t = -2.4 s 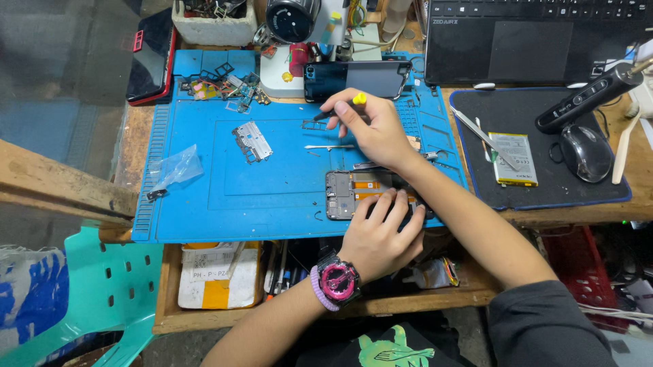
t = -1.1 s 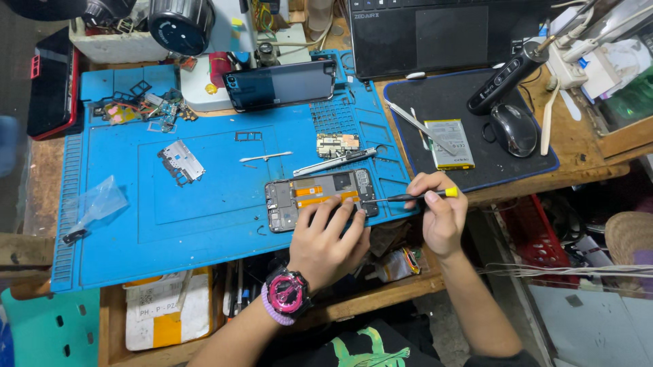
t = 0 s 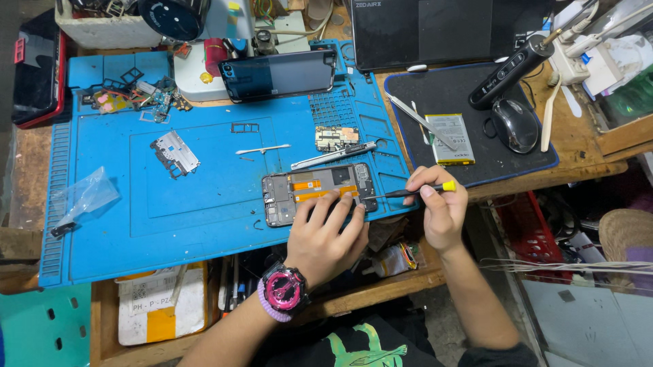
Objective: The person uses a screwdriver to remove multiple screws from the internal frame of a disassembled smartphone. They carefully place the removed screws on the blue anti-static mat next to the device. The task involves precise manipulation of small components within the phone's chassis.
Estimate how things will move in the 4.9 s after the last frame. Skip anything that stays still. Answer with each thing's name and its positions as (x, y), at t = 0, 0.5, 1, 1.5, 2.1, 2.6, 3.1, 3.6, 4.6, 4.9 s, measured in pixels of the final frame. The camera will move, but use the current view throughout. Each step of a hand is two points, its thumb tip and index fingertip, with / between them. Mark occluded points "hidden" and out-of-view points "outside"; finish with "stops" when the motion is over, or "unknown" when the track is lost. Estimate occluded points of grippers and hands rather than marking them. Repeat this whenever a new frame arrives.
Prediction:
black precision screwdriver with yellow cap: (408, 193) (385, 180) (373, 175) (368, 185) (375, 183) (371, 188) stops
right hand: (423, 188)/(413, 188) (377, 180)/(382, 179) (360, 175)/(372, 163) (361, 187)/(370, 165) (366, 188)/(384, 166) (353, 193)/(377, 175) (362, 201)/(379, 178) (372, 202)/(387, 181) (358, 201)/(381, 178) (366, 199)/(380, 174)

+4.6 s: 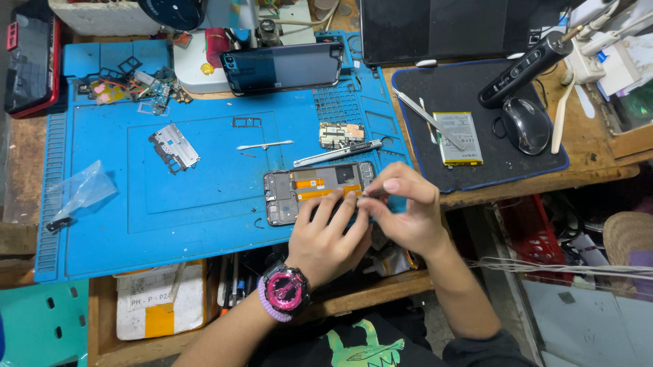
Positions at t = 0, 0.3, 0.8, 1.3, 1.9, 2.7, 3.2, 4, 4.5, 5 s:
black precision screwdriver with yellow cap: (377, 193) (378, 190) (378, 188) (376, 190) (380, 189) (384, 191) (387, 187) (380, 190) (366, 198) (304, 78)
right hand: (363, 201)/(390, 180) (372, 200)/(388, 175) (374, 198)/(396, 175) (371, 197)/(390, 172) (367, 195)/(395, 173) (367, 189)/(404, 178) (371, 187)/(405, 168) (375, 194)/(399, 171) (364, 198)/(380, 176) (294, 84)/(294, 88)

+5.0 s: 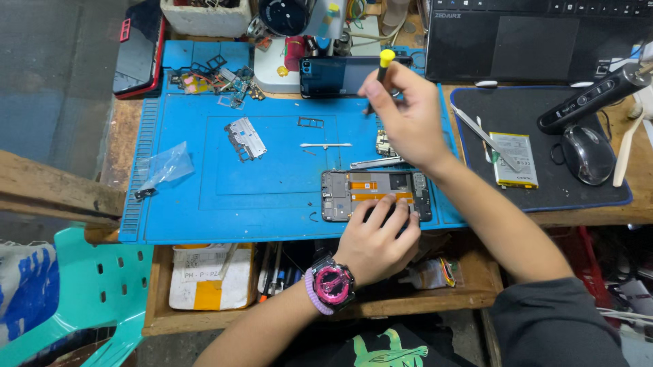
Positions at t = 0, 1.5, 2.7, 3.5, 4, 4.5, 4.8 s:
black precision screwdriver with yellow cap: (377, 84) (347, 99) (475, 216) (476, 212) stops
right hand: (367, 88)/(365, 92) (345, 93)/(343, 94) (484, 218)/(479, 210) (485, 208)/(481, 206) (485, 200)/(482, 203) stops

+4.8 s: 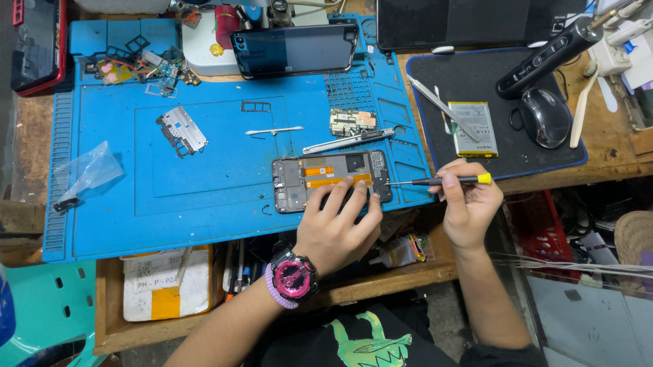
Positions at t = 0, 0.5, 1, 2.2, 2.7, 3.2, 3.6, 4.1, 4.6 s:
black precision screwdriver with yellow cap: (439, 181) (439, 180) (434, 177) (404, 161) (404, 170) (405, 169) (404, 165) (410, 161) (393, 176)
right hand: (447, 174)/(444, 177) (447, 173)/(444, 175) (433, 171)/(434, 174) (387, 165)/(415, 132) (389, 173)/(418, 149) (392, 173)/(422, 147) (386, 171)/(419, 144) (395, 173)/(427, 142) (389, 178)/(413, 147)

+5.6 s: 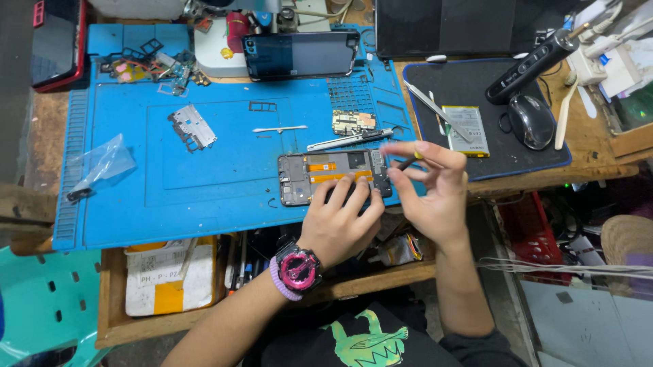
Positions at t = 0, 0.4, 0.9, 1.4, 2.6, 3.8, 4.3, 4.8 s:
black precision screwdriver with yellow cap: (403, 166) (404, 165) (406, 167) (424, 138) (276, 81) (280, 76) (428, 143) (432, 168)
left hand: (373, 212)/(375, 190) (374, 213)/(375, 190) (375, 212)/(377, 188) (374, 210)/(386, 180) (377, 210)/(384, 179) (377, 210)/(384, 179) (370, 209)/(374, 185) (373, 206)/(366, 189)
right hand: (390, 169)/(420, 143) (398, 172)/(426, 145) (393, 170)/(430, 155) (409, 145)/(463, 103) (265, 71)/(259, 72) (272, 67)/(268, 68) (430, 132)/(422, 139) (439, 155)/(432, 160)

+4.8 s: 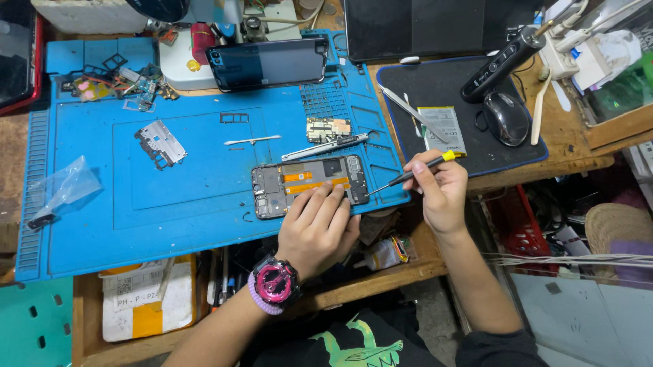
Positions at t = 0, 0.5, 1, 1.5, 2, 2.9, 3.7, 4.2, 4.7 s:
black precision screwdriver with yellow cap: (410, 174) (407, 172) (408, 172) (404, 171) (404, 171) (406, 173) (399, 175) (385, 172) (394, 170)
left hand: (353, 215)/(345, 198) (351, 213)/(348, 193) (353, 212)/(349, 189) (354, 213)/(355, 184) (353, 215)/(358, 189) (351, 213)/(354, 191) stops
right hand: (416, 160)/(410, 166) (412, 159)/(407, 164) (411, 159)/(406, 164) (408, 159)/(404, 165) (410, 160)/(404, 165) (408, 163)/(406, 168) (398, 165)/(398, 172) (375, 173)/(379, 172) (389, 167)/(387, 169)

